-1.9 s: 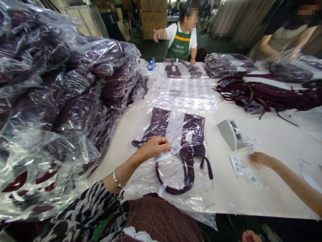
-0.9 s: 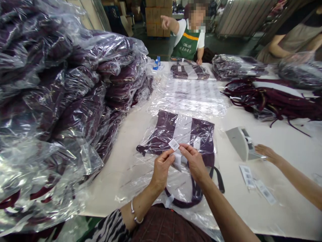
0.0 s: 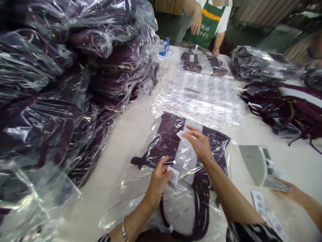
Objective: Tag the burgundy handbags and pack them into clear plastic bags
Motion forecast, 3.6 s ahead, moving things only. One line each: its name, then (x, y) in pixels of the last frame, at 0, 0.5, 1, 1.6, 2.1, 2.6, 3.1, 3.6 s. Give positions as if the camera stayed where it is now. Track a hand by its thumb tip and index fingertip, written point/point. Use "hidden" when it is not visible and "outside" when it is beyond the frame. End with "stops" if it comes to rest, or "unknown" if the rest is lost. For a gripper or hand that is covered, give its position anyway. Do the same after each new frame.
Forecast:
small white barcode sticker: (181, 134) (177, 120) (177, 122) (176, 126) stops
white barcode label sheet: (174, 177) (169, 155) (156, 141) (160, 144) (160, 143) (157, 151) (200, 182) (265, 223)
left hand: (174, 170)/(169, 157) (168, 148)/(165, 139) (157, 136)/(154, 130) (160, 139)/(159, 135) (161, 138)/(158, 135) (158, 143)/(154, 137) (201, 183)/(198, 167) (176, 213)/(180, 199)
right hand: (183, 134)/(183, 137) (178, 120)/(179, 121) (179, 120)/(180, 123) (177, 125)/(178, 126) (178, 126)/(180, 122) (169, 117)/(173, 109) (205, 191)/(197, 188) (273, 226)/(275, 221)

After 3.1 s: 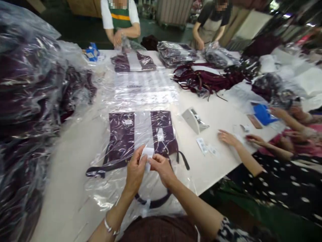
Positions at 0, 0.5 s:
white barcode label sheet: (147, 155) (205, 156)
left hand: (147, 155)/(144, 145) (144, 191)/(145, 178)
right hand: (150, 159)/(149, 161) (208, 154)/(209, 151)

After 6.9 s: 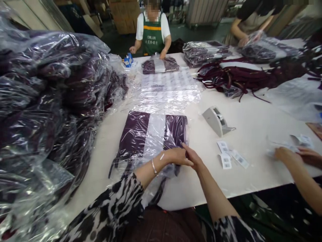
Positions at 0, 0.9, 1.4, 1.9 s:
clear plastic bag: (151, 151) (156, 154) (155, 159) (154, 160)
left hand: (191, 164)/(187, 157) (160, 173)/(163, 160) (157, 193)/(162, 177) (146, 200)/(153, 198)

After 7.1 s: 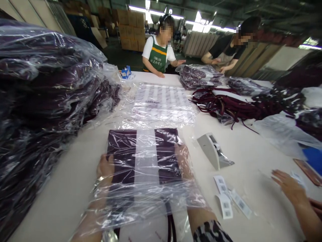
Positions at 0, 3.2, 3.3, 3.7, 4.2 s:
burgundy handbag: (146, 165) (146, 180) stops
clear plastic bag: (146, 178) (148, 206) (148, 206) (151, 195) (152, 194)
left hand: (112, 154)/(110, 154) outside outside outside outside

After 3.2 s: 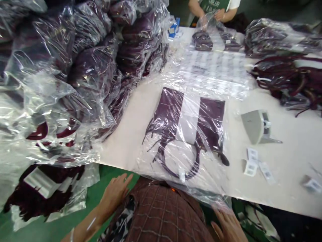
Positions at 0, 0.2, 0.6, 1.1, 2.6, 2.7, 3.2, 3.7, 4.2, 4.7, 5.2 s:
left hand: (124, 187)/(131, 180) (126, 177)/(127, 171) (126, 167)/(128, 167) (131, 174)/(127, 177) (141, 173)/(137, 161) (136, 169)/(137, 161) (125, 173)/(128, 174) (148, 152)/(150, 152) (156, 146)/(160, 137) (143, 146)/(147, 144) (143, 145)/(146, 146)
right hand: (216, 223)/(209, 216) (211, 213)/(202, 207) (158, 145)/(158, 134) (151, 155)/(151, 143) (141, 172)/(144, 175) (139, 177)/(143, 179) (143, 183)/(144, 183) (158, 156)/(157, 157) (179, 145)/(176, 141) (153, 167)/(151, 165) (146, 167)/(143, 166)

